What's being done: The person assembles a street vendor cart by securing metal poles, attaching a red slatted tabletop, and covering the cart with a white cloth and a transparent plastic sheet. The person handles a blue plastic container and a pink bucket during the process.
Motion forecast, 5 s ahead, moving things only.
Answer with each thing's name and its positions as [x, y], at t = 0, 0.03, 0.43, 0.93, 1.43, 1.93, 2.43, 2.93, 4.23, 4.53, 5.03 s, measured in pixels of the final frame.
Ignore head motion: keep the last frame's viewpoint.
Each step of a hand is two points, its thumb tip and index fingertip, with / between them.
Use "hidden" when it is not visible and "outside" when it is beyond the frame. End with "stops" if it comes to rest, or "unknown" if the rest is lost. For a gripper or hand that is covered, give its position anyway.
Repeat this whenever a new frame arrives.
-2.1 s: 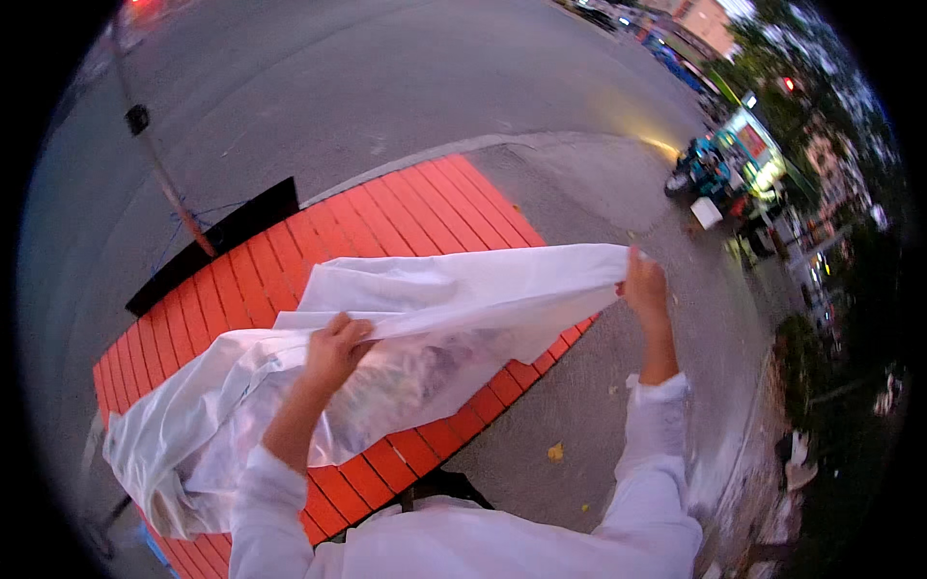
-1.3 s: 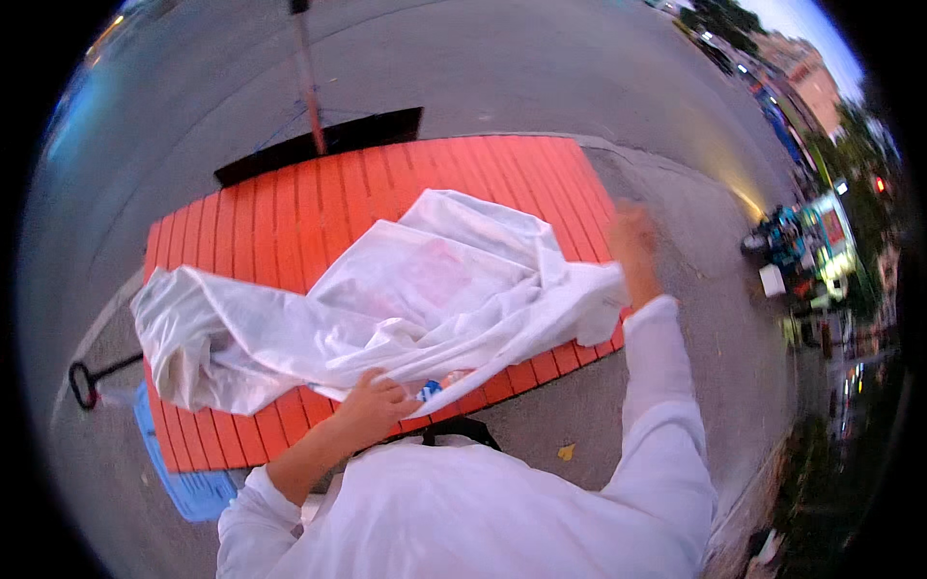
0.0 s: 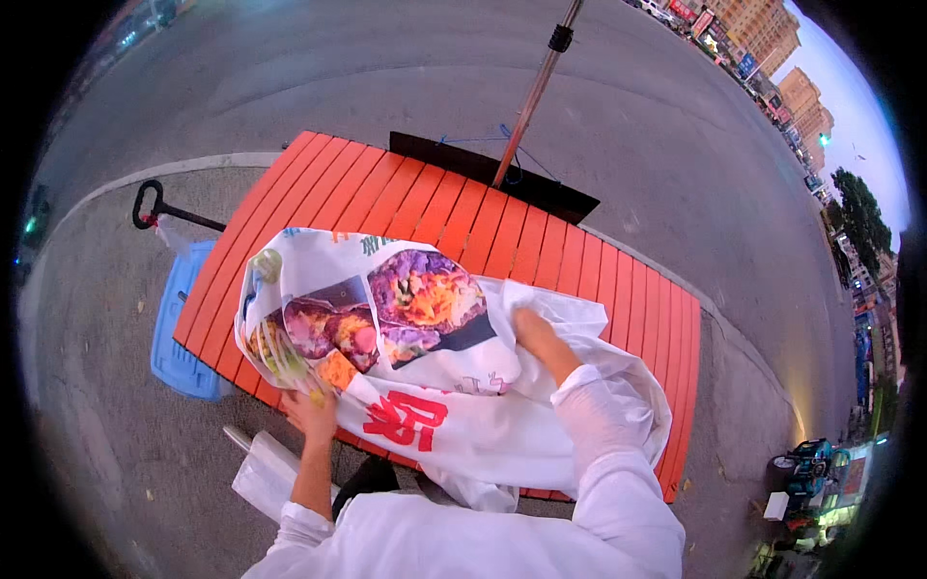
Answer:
white printed tablecloth: [442, 369] [435, 373] [453, 347] [400, 366] [500, 290] [581, 299] [545, 317] [510, 311] [420, 217] [397, 214] [398, 220]
left hand: [320, 391]/[289, 382] [327, 392]/[301, 379] [187, 219]/[197, 213] [178, 278]/[179, 232] [307, 94]/[306, 88] [461, 181]/[459, 143] [355, 268]/[356, 264] [365, 325]/[365, 321] [284, 179]/[273, 158] [272, 167]/[267, 160] [265, 166]/[262, 160]
right hand: [510, 317]/[517, 306] [504, 318]/[511, 310] [782, 425]/[783, 429] [473, 356]/[479, 333] [730, 301]/[731, 303] [697, 312]/[710, 307] [713, 355]/[715, 356] [555, 203]/[550, 181] [489, 188]/[493, 184] [486, 181]/[489, 182] [492, 189]/[489, 190]

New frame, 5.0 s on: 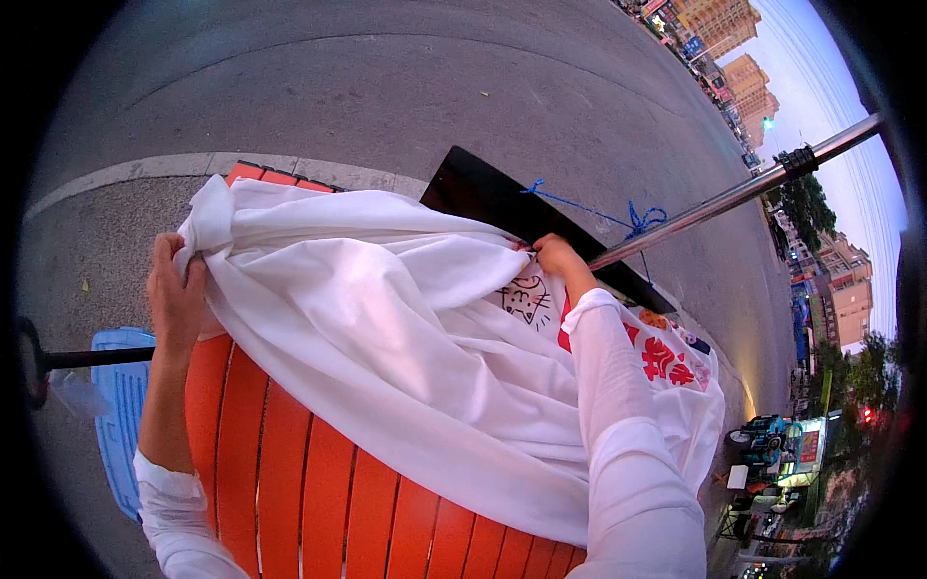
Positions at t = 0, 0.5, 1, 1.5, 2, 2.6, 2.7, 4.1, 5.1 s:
white printed tablecloth: [442, 340] [419, 344] [390, 383] [383, 422] [408, 401] [536, 409] [553, 412] [536, 427] [488, 427]
left hand: [191, 256]/[184, 245] [173, 206]/[171, 196] [75, 416]/[73, 404] outside [83, 349]/[77, 343] [594, 290]/[597, 280] [590, 300]/[584, 292] [513, 274]/[512, 274] [251, 219]/[238, 216]
right hand: [539, 255]/[533, 252] [521, 261]/[513, 260] [468, 221]/[467, 222] [336, 227]/[327, 213] [405, 294]/[401, 270] [612, 300]/[606, 292] [612, 301]/[606, 295] [624, 322]/[618, 317] [629, 375]/[639, 356]

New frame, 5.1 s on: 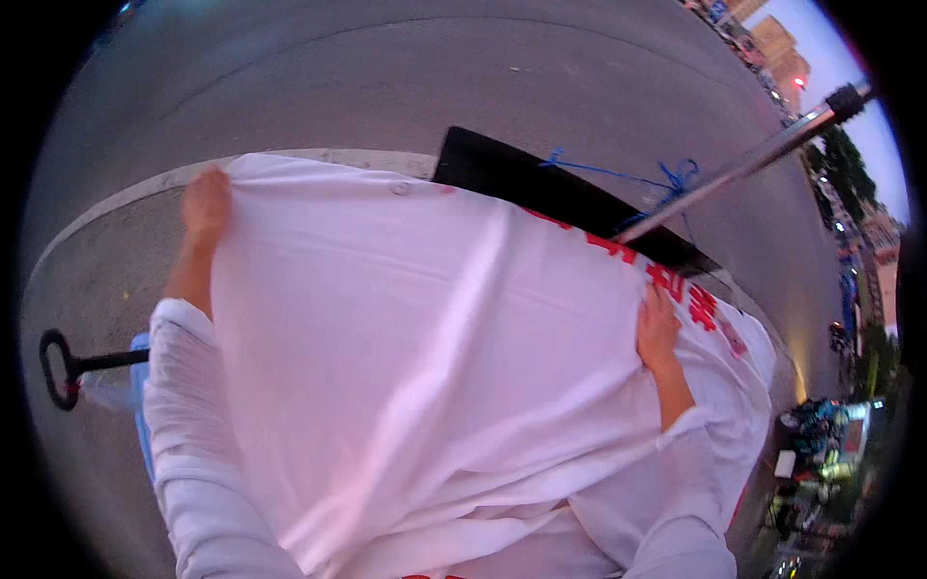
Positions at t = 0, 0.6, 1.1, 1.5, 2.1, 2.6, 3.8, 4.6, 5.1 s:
white printed tablecloth: [456, 362] [559, 391] [627, 406] [671, 418] [674, 415] [691, 405] [685, 431] [650, 473] [584, 485]
left hand: [225, 179]/[217, 179] [420, 344]/[426, 293] [569, 514]/[568, 480] [553, 535]/[551, 514] [556, 537]/[550, 520] [552, 541]/[547, 525] [587, 565]/[584, 551] outside/[577, 575] outside
right hand: [640, 309]/[651, 285] [703, 355]/[711, 348] [726, 302]/[726, 297] [752, 345]/[760, 340] [745, 361]/[731, 358] [769, 330]/[760, 326] [731, 437]/[743, 428] [724, 496]/[719, 499] [725, 492]/[726, 491]

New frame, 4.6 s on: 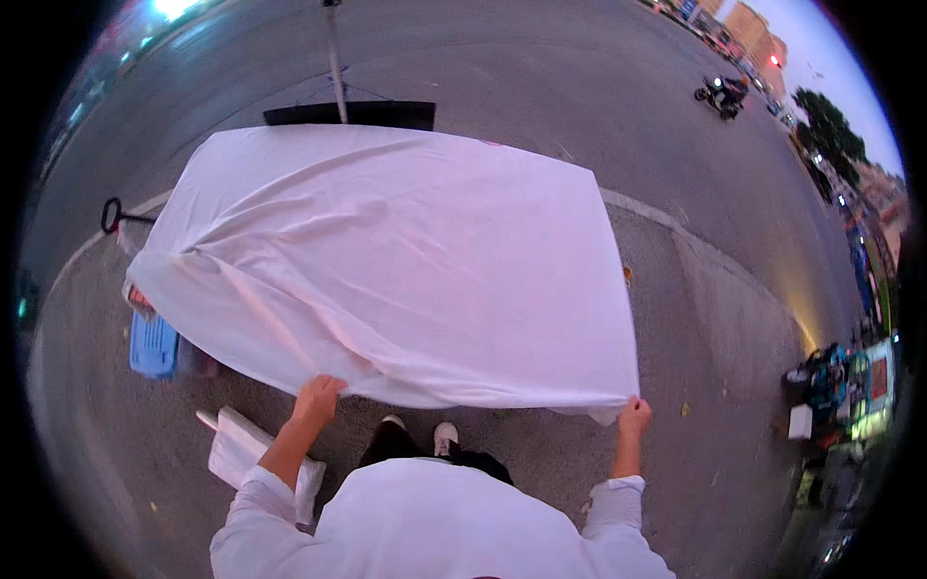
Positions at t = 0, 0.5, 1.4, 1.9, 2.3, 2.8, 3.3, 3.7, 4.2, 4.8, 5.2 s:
white printed tablecloth: [406, 268] [363, 293] [223, 238] [233, 246] [232, 246] [204, 224] [177, 232] [239, 217] [357, 240] [524, 246] [516, 250]
left hand: [335, 393]/[341, 388] [382, 450]/[386, 442] [117, 293]/[122, 287] [137, 339]/[143, 335] [162, 362]/[166, 363] [152, 268]/[166, 269] [131, 299]/[129, 294] [147, 279]/[146, 269] [273, 312]/[278, 284] [527, 416]/[549, 401] [526, 416]/[516, 418]
right hand: [627, 394]/[624, 402] [658, 415]/[662, 415] [363, 337]/[384, 318] [382, 335]/[405, 325] [322, 246]/[336, 226] [202, 231]/[209, 213] [202, 241]/[212, 220] [272, 316]/[288, 295] [422, 407]/[439, 407] [621, 360]/[613, 373] [623, 241]/[616, 243]

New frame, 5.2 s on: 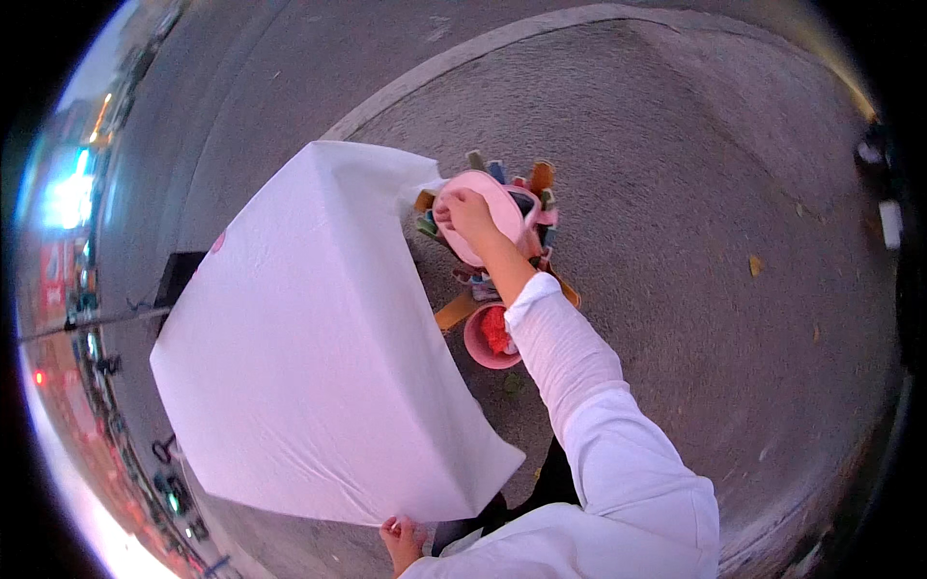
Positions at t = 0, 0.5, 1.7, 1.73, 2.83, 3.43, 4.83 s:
white printed tablecloth: [319, 347] [284, 379] [324, 323] stops
transparent plastic sheet roll: [309, 501] [309, 501] [309, 501] [309, 501] [309, 501] [308, 490] [191, 549]
left hand: [403, 519]/[398, 521] [465, 514]/[462, 517] [434, 526]/[435, 519] [423, 531]/[424, 525] [365, 524]/[367, 523] [324, 503]/[327, 501] [202, 557]/[188, 540]
right hand: [440, 198]/[436, 205] [325, 150]/[338, 152] [349, 471]/[316, 466] [352, 472]/[319, 468] [293, 485]/[293, 480] [314, 489]/[308, 478] [174, 532]/[175, 527]

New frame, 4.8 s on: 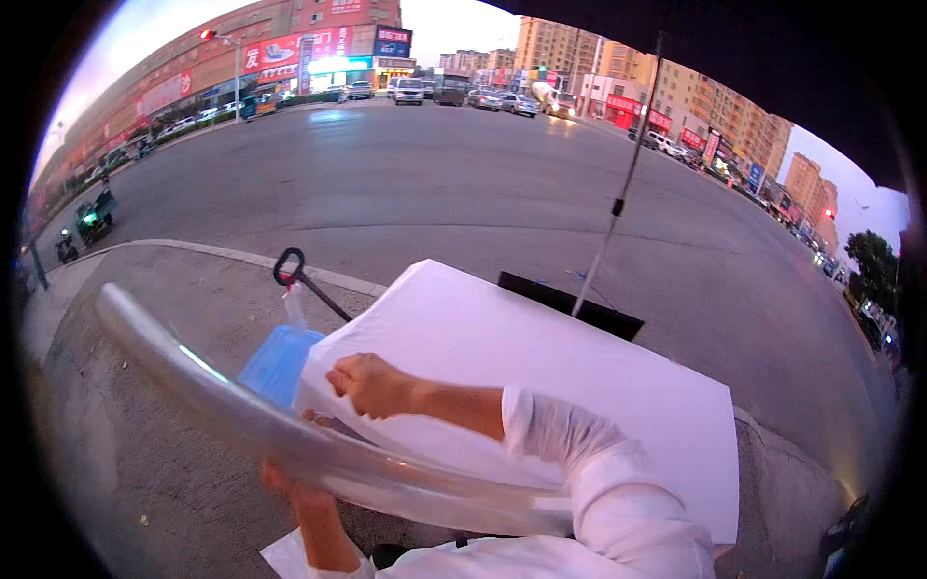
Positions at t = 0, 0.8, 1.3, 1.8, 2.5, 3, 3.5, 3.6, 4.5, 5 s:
transparent plastic sheet roll: [311, 452] [549, 422] [631, 440] [617, 419] [626, 436] [629, 440] [609, 435] [606, 435] [580, 424] [563, 429]
left hand: [269, 476]/[282, 417] [513, 452]/[501, 446] [593, 460]/[569, 456] [580, 421]/[561, 404] [568, 431]/[551, 419] [570, 433]/[550, 418] [578, 470]/[573, 443] [556, 467]/[547, 432] [534, 495]/[533, 461] [482, 480]/[466, 458]
right hand: [325, 386]/[341, 391] [691, 141]/[691, 139] [848, 176]/[851, 177] [738, 441]/[738, 448] [722, 449]/[721, 457] [719, 457]/[719, 465] [623, 475]/[632, 451] [626, 476]/[637, 450] [633, 482]/[643, 454] [634, 477]/[645, 449]

